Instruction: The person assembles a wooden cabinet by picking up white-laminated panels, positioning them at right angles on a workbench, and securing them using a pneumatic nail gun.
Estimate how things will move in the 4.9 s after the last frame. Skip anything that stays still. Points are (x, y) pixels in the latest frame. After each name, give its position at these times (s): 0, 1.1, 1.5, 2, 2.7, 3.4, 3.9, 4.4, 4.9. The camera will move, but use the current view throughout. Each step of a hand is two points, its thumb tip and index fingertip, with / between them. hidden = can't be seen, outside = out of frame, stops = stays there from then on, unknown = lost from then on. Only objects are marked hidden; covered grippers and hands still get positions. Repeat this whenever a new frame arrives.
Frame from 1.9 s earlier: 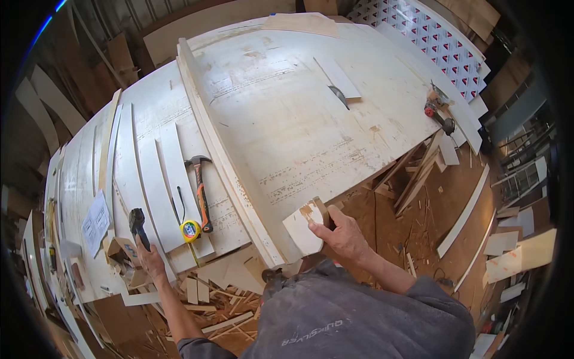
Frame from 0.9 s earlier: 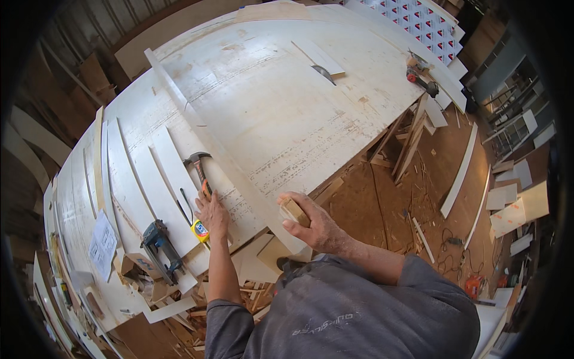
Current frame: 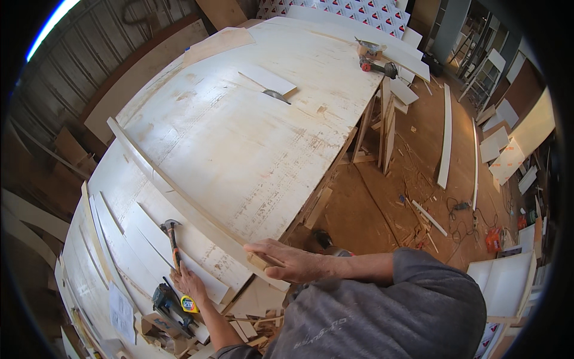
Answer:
claw hammer with orange and black handle: (174, 247) (181, 267) stops
long wooden T-shaped saw fence: (179, 202) (175, 188) stops
small narrow white laminated panel: (267, 79) (266, 83) (294, 69) (306, 89) (390, 142) stops
left hand: (187, 272)/(180, 262) (351, 259)/(349, 270) (352, 225)/(347, 231) (342, 96)/(315, 102) (192, 190)/(176, 193) (177, 243)/(158, 256) (346, 161)/(327, 167) (347, 171)/(333, 172) (328, 161)/(316, 163)
right hand: (264, 272)/(249, 242) (262, 89)/(262, 79) (296, 66)/(290, 66) (321, 90)/(305, 89) (376, 134)/(371, 132) (374, 127)/(372, 129) (359, 117)/(355, 113) (366, 111)/(362, 107) (369, 113)/(367, 110)

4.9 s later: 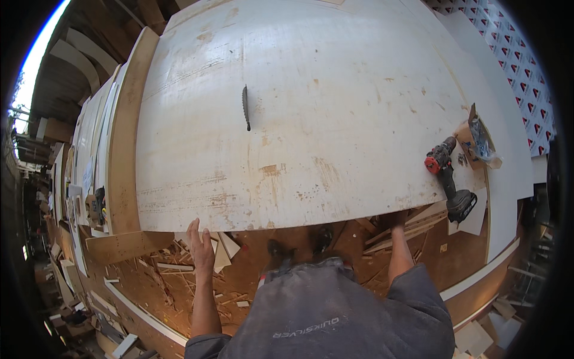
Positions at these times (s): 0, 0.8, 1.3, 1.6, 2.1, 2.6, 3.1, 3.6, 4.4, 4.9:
long wooden T-shaped saw fence: (124, 144) (124, 144) (124, 144) (124, 144) (124, 144) (124, 144) (124, 144) (124, 144) (124, 144) (116, 157)
left hand: (205, 231)/(196, 220) (191, 182)/(184, 173) (189, 155)/(182, 148) (189, 157)/(182, 150) (189, 154)/(182, 149) (177, 190)/(172, 179) (218, 295)/(220, 288) (223, 327)/(226, 320) (169, 312)/(171, 308) (128, 265)/(122, 254)
right hand: (384, 206)/(388, 200) (365, 247)/(369, 244) (250, 69)/(253, 66) (233, 51)/(237, 48) (189, 129)/(193, 126) (247, 259)/(249, 252) (290, 276)/(294, 267) (323, 324)/(323, 322) (171, 293)/(174, 286) (94, 239)/(98, 225)

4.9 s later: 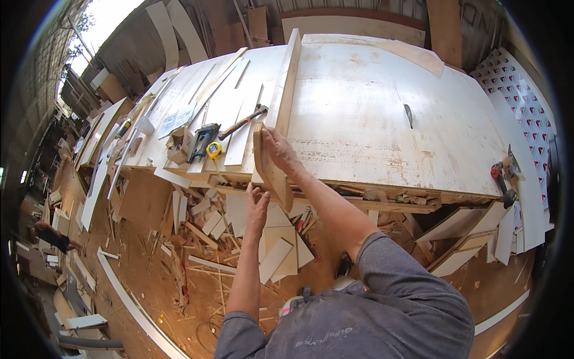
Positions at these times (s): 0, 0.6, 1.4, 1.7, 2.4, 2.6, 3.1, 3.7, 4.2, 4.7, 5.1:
long wooden T-shaped saw fence: (283, 99) (336, 126) (383, 146) (429, 146) (468, 148) (460, 139) (441, 115) stops
pale beige plywood panel: (283, 235) (283, 235) (283, 235) (283, 235) (283, 235) (283, 235) (283, 235) (283, 235) (283, 235) (273, 236) (250, 235)
left hand: (269, 195)/(252, 185) (324, 199)/(327, 202) (396, 204)/(395, 207) (435, 203)/(433, 204) (473, 192)/(464, 190) (465, 189)/(459, 188) (340, 240)/(337, 238) (270, 316)/(271, 316) (307, 311)/(303, 312) (304, 311)/(300, 313) (304, 303)/(301, 304)
right hand: (267, 131)/(267, 127) (395, 118)/(380, 132) (482, 173)/(459, 188) (512, 184)/(498, 193) (503, 227)/(500, 221) (497, 221)/(493, 218) (424, 259)/(425, 261) (308, 180)/(307, 180) (313, 252)/(316, 253) (306, 247)/(311, 245) (268, 251)/(274, 252)

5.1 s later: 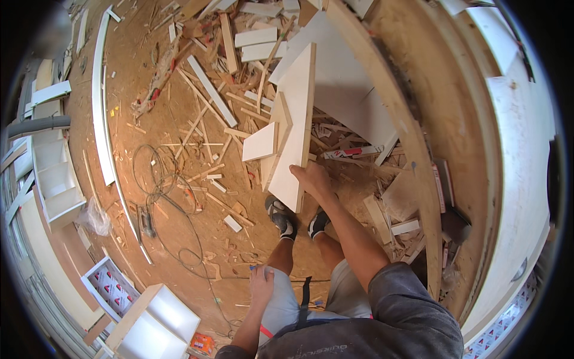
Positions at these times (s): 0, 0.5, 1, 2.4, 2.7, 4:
pale beige plywood panel: (294, 121) (232, 176) (218, 291) outside outside (473, 265)
small piece of red tape: hidden hidden (356, 308) outside outside (450, 320)
left hand: (271, 272)/(264, 265) (245, 257)/(264, 244) (216, 299)/(226, 283) unknown
right hand: (294, 169)/(300, 172) (287, 264)/(301, 246) (279, 330)/(288, 307) outside outside (452, 332)/(456, 327)

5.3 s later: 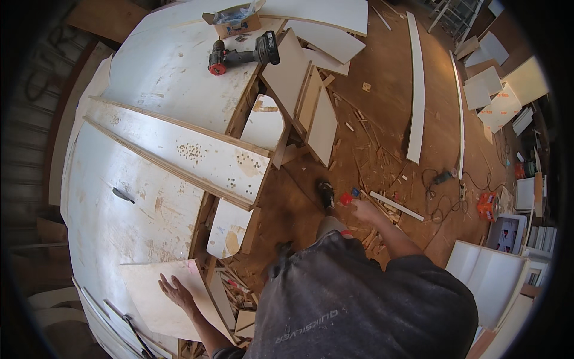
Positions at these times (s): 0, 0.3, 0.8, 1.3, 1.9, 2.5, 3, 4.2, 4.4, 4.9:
small narrow white laminated panel: (323, 127) (323, 127) (323, 127) (329, 126) (329, 109) (321, 120) stops
large white laminated panel: (309, 101) (309, 101) (312, 92) (311, 97) (311, 97) (321, 134) (298, 253) outside (201, 349) (181, 305)
small piece of red tape: (346, 198) hidden hidden hidden hidden (321, 288) stops
left hand: (173, 277)/(161, 274) (194, 291)/(184, 293) (296, 250)/(286, 249) (301, 260)/(293, 262) (312, 258)/(305, 259) (298, 247)/(292, 243) (283, 280)/(296, 271) outside outside (187, 333)/(189, 327)
right hand: (352, 209)/(350, 201) (326, 148)/(325, 145) (299, 112)/(307, 106) (304, 113)/(313, 101) (311, 108)/(312, 108) (315, 150)/(320, 149) (303, 252)/(306, 249) (215, 322)/(204, 315) (195, 281)/(193, 272) (198, 245)/(199, 238)

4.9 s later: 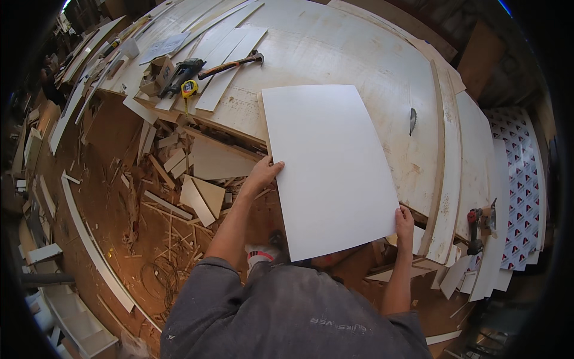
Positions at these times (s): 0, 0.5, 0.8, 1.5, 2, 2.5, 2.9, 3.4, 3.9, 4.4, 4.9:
pale beige plywood panel: (267, 135) (267, 135) (264, 165) (239, 180) (193, 113) (273, 79) (477, 204) (464, 322) (415, 325) (397, 278) (410, 262)
large white laminated panel: (330, 169) (333, 165) (323, 168) (310, 176) (330, 161) (335, 157) (326, 148) (313, 137) stops
left hand: (284, 163)/(280, 161) (281, 181)/(277, 179) (266, 183)/(272, 186) (234, 183)/(240, 189) (149, 164)/(149, 160) (188, 160)/(176, 149) (430, 242)/(420, 223) (449, 324)/(442, 321) (396, 314)/(387, 318) (364, 283)/(359, 284) (324, 298)/(314, 290)
right hand: (399, 209)/(397, 206) (398, 202)/(395, 201) (394, 198)/(392, 203) (382, 214)/(374, 223) (389, 210)/(376, 218) (390, 215)/(387, 206) (438, 295)/(436, 284) outside outside/(401, 357) (413, 276)/(416, 274) (406, 260)/(405, 256)

